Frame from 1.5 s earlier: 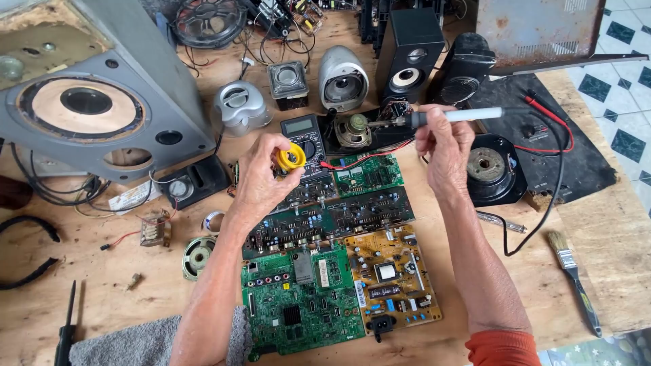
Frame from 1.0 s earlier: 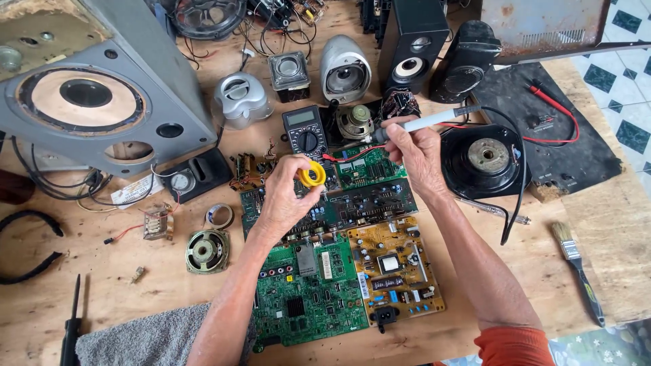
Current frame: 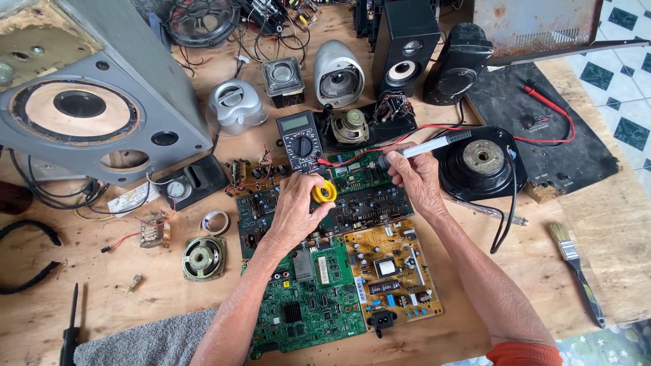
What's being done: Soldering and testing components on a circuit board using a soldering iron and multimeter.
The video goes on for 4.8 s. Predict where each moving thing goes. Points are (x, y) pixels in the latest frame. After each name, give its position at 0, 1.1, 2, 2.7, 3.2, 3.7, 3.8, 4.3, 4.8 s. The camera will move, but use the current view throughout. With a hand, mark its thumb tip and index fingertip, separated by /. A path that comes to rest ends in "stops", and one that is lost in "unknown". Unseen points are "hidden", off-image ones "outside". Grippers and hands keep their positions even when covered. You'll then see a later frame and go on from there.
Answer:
grey soldering iron: (412, 151) (408, 156) (413, 155) (407, 170) (414, 170) (425, 170) stops
yellow solder wire spool: (324, 191) (325, 192) (320, 190) (298, 194) (315, 197) (335, 196) stops
left hand: (333, 204)/(321, 188) (333, 205)/(321, 186) (327, 201)/(315, 183) (307, 206)/(292, 187) (320, 211)/(311, 191) (337, 211)/(334, 188) stops
right hand: (392, 154)/(386, 154) (386, 158)/(381, 157) (392, 158)/(387, 155) (382, 176)/(378, 166) (389, 172)/(388, 162) (402, 171)/(397, 167) stops

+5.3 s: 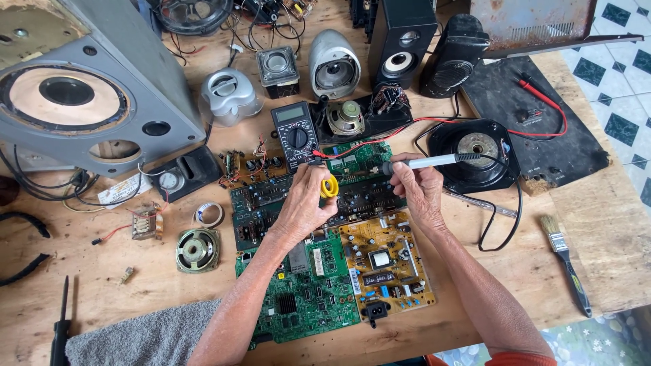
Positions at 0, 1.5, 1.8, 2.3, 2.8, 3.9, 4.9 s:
grey soldering iron: (419, 163) (420, 161) (421, 161) (421, 162) (419, 164) (377, 160) (374, 158)
yellow solder wire spool: (329, 186) (326, 186) (328, 186) (329, 186) (298, 172) (293, 191) (293, 190)
left hand: (329, 201)/(327, 182) (329, 200)/(324, 193) (332, 198)/(326, 192) (334, 198)/(327, 193) (307, 184)/(299, 180) (302, 202)/(288, 183) (303, 201)/(288, 180)
right hand: (397, 163)/(393, 161) (399, 159)/(395, 163) (401, 160)/(396, 164) (401, 162)/(398, 165) (398, 162)/(395, 162) (358, 159)/(354, 155) (355, 157)/(351, 154)

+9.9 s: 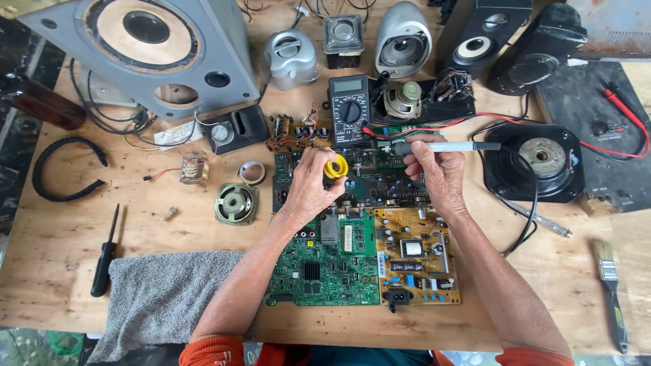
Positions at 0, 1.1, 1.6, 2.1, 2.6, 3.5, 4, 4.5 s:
grey soldering iron: (432, 147) (427, 147) (430, 146) (425, 147) (423, 148) (422, 149) (418, 151) (415, 152)
yellow solder wire spool: (336, 167) (333, 167) (331, 169) (330, 168) (330, 168) (329, 167) (325, 165) (323, 162)
left hand: (340, 179)/(333, 162) (340, 181)/(330, 162) (337, 181)/(328, 163) (336, 182)/(328, 163) (335, 181)/(328, 161) (334, 180)/(327, 158) (330, 180)/(324, 159) (327, 174)/(323, 158)
right hand: (417, 141)/(408, 140) (410, 141)/(402, 142) (413, 140)/(405, 141) (408, 142)/(400, 144) (407, 143)/(399, 143) (404, 145)/(399, 145) (397, 149)/(395, 145) (393, 150)/(392, 146)

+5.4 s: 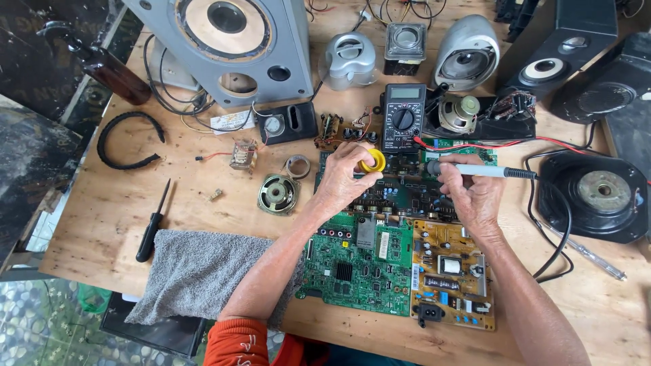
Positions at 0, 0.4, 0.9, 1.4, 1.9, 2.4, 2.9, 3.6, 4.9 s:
grey soldering iron: (468, 170) (470, 168) (469, 167) (473, 164) (465, 165) (440, 162) (431, 162) (432, 162) (436, 157)
yellow solder wire spool: (372, 161) (371, 162) (372, 161) (355, 159) (349, 162) stops
left hand: (381, 174)/(370, 165) (380, 177)/(373, 161) (381, 176)/(373, 160) (366, 169)/(358, 156) (358, 171)/(349, 161) (359, 170)/(348, 161) (358, 170)/(349, 161) (358, 171)/(344, 167) (356, 173)/(344, 167)
right hand: (442, 163)/(443, 158) (445, 162)/(445, 158) (445, 162)/(445, 158) (452, 155)/(448, 152) (442, 158)/(438, 153) (418, 158)/(415, 152) (411, 160)/(409, 153) (411, 158)/(407, 156) (415, 155)/(410, 151)

